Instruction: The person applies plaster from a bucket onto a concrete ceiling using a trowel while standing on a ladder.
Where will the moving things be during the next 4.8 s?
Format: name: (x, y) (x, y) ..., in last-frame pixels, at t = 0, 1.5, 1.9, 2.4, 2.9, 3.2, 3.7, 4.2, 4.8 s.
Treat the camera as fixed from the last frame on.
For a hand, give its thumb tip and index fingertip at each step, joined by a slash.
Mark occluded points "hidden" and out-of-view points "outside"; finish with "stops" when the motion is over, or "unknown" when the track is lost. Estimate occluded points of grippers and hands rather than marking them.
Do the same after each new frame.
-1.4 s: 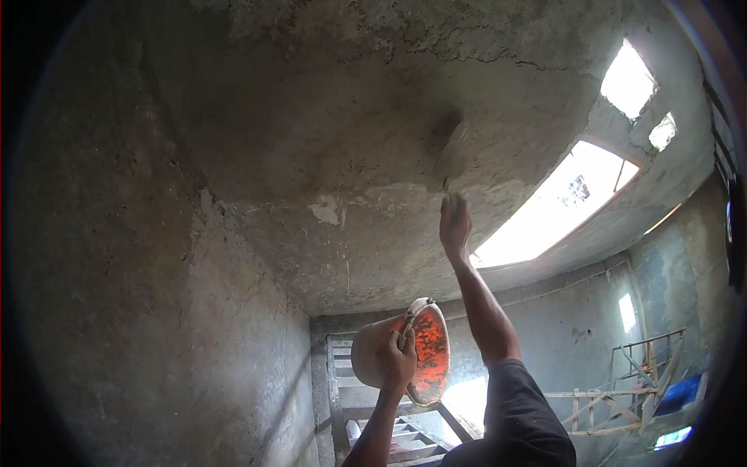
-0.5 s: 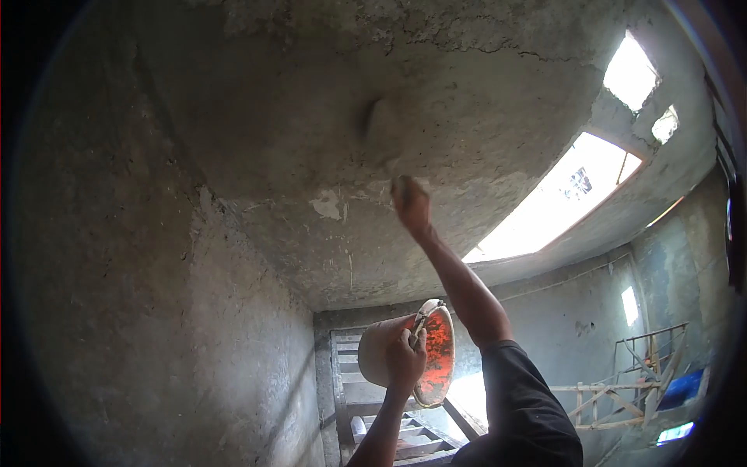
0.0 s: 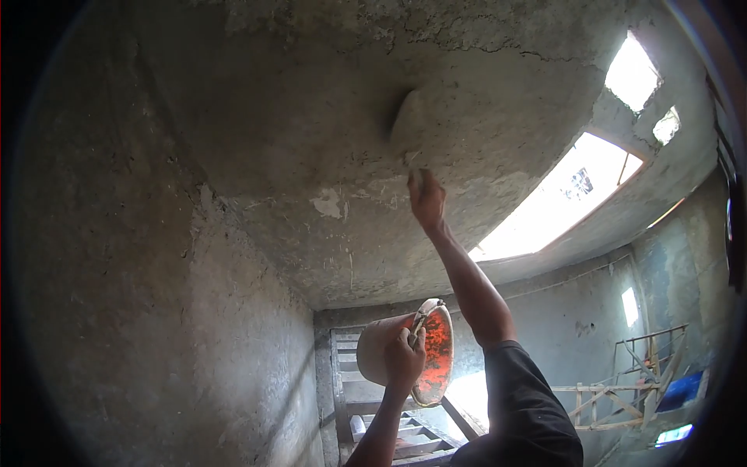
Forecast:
pointed plastering trowel: (410, 132) (407, 142) (371, 157) (431, 118) (438, 109) (381, 176) (378, 153) (403, 130) (406, 200)
right hand: (411, 178)/(418, 171) (417, 195)/(422, 185) (390, 199)/(394, 187) (434, 163)/(439, 158) (435, 160)/(442, 155) (408, 208)/(410, 198) (390, 196)/(394, 189) (407, 180)/(415, 172) (430, 231)/(420, 246)

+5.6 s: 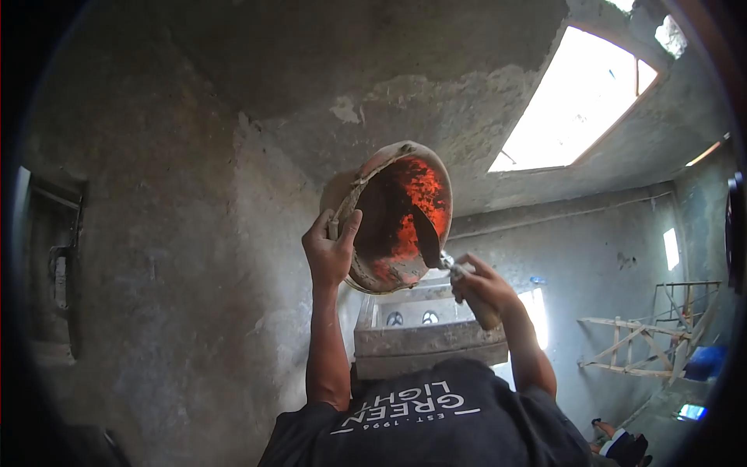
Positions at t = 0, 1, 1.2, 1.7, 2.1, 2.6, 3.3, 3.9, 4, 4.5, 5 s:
orange plaster bucket: (389, 217) (446, 267) (456, 271) (462, 271) (416, 236) (404, 212) (379, 209) (387, 210) stops
pointed plastering trowel: (433, 245) (419, 286) (420, 287) (410, 285) (458, 260) (450, 122) outside outside outside (369, 20) (370, 53)
left hand: (358, 212)/(348, 223) (414, 290)/(388, 306) (416, 289)/(385, 305) (413, 275)/(381, 295) (348, 228)/(349, 244) (377, 195)/(372, 212) (394, 184)/(385, 205) (400, 186)/(391, 205) stops
right hand: (457, 278)/(453, 269) (447, 302)/(441, 291) (451, 300)/(445, 290) (451, 303)/(436, 288) (481, 309)/(469, 297) (451, 171)/(449, 162) (419, 10)/outside (414, 19)/(403, 4) (411, 6)/outside (415, 35)/(402, 21) (413, 64)/(399, 52)

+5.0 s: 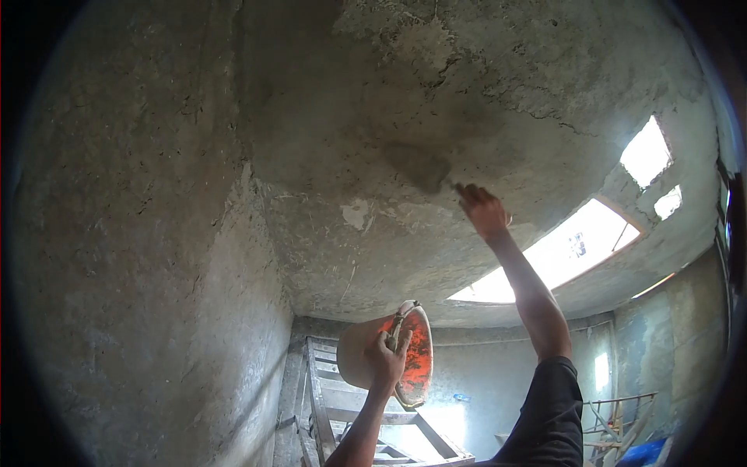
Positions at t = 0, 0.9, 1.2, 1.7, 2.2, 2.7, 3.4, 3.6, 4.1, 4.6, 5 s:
pointed plastering trowel: (425, 170) (457, 122) (416, 121) (461, 103) (418, 132) (361, 169) (365, 168) (389, 98) (376, 119) (371, 148) (360, 175)
right hand: (463, 203)/(457, 185) (468, 182)/(477, 168) (439, 170)/(448, 161) (459, 154)/(470, 151) (435, 183)/(446, 172) (393, 203)/(401, 189) (402, 202)/(406, 187) (413, 152)/(422, 138) (406, 169)/(414, 154) (407, 187)/(413, 171) (390, 208)/(396, 194)

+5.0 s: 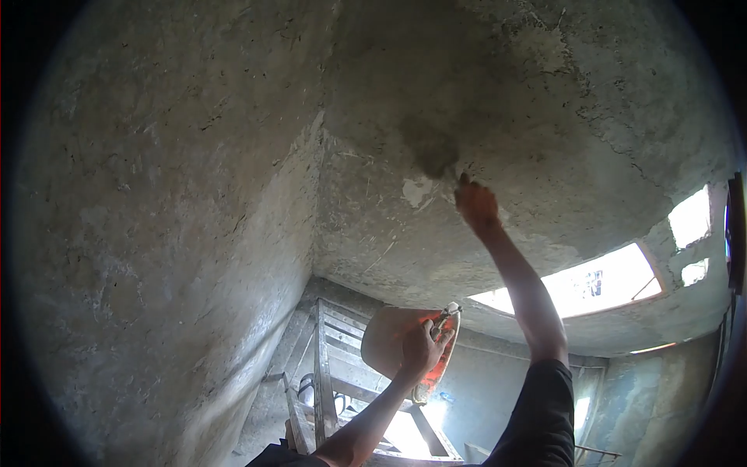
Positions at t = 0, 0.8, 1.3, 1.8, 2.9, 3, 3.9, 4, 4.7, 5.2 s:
orange plaster bucket: (410, 348) (410, 352) (407, 350) (404, 352) (402, 353) (402, 353) (402, 352) (402, 352) (437, 355) (478, 417)
pointed plastering trowel: (435, 152) (433, 194) (490, 130) (412, 55) (365, 145) (374, 115) (421, 166) (445, 173) (488, 385) (455, 379)
left hand: (453, 331)/(433, 334) (456, 337)/(437, 338) (454, 337)/(439, 338) (455, 340)/(438, 337) (454, 339)/(441, 335) (454, 340)/(442, 335) (454, 337)/(441, 335) (453, 338)/(439, 337) (437, 338)/(416, 330) (446, 431)/(419, 444)
right hand: (458, 193)/(466, 181) (455, 224)/(462, 214) (498, 178)/(506, 176) (434, 108)/(441, 97) (389, 168)/(393, 156) (399, 151)/(406, 143) (445, 196)/(437, 215) (471, 207)/(457, 229) (490, 421)/(485, 411) (466, 403)/(473, 395)

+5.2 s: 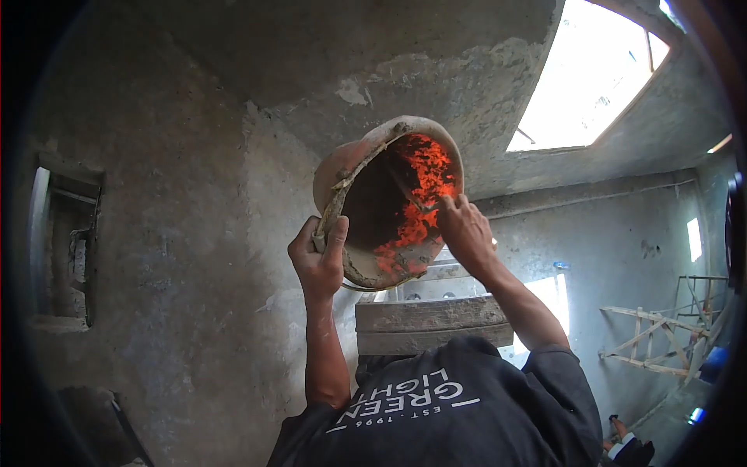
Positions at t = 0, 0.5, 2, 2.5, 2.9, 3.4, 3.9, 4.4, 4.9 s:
orange plaster bucket: (390, 202) (417, 211) (435, 219) (431, 215) (399, 195) (355, 192) (353, 180) stops
pointed plastering trowel: (414, 196) (393, 240) (404, 241) (392, 229) (423, 211) (377, 98) outside (309, 17) outside
left hand: (342, 217)/(335, 241) (365, 244)/(352, 260) (360, 272)/(340, 265) (349, 250)/(344, 238) (326, 211)/(338, 219) (341, 182)/(340, 185) (355, 165)/(358, 185) stops
right hand: (445, 216)/(451, 206) (421, 261)/(425, 266) (434, 271)/(431, 277) (417, 262)/(413, 266) (459, 277)/(446, 268) (399, 145)/(395, 136) (352, 15)/outside (347, 33)/(342, 16) (338, 20)/(338, 6)

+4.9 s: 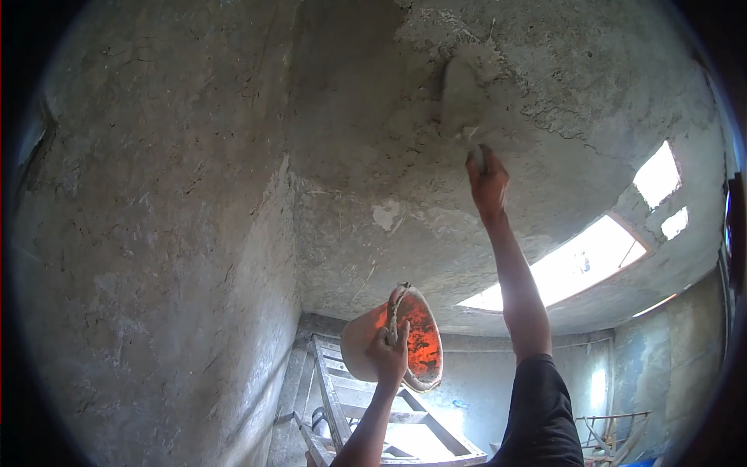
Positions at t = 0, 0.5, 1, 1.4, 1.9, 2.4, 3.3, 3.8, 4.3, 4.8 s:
pointed plastering trowel: (465, 107) (465, 106) (395, 161) (447, 96) (463, 77) (429, 127) (441, 97) (468, 117) (424, 175) (458, 121)
right hand: (470, 159)/(480, 145) (471, 164)/(480, 148) (431, 199)/(433, 179) (464, 150)/(475, 132) (476, 134)/(488, 117) (458, 176)/(465, 157) (453, 153)/(463, 136) (480, 169)/(491, 157) (457, 211)/(461, 195) (471, 174)/(480, 165)

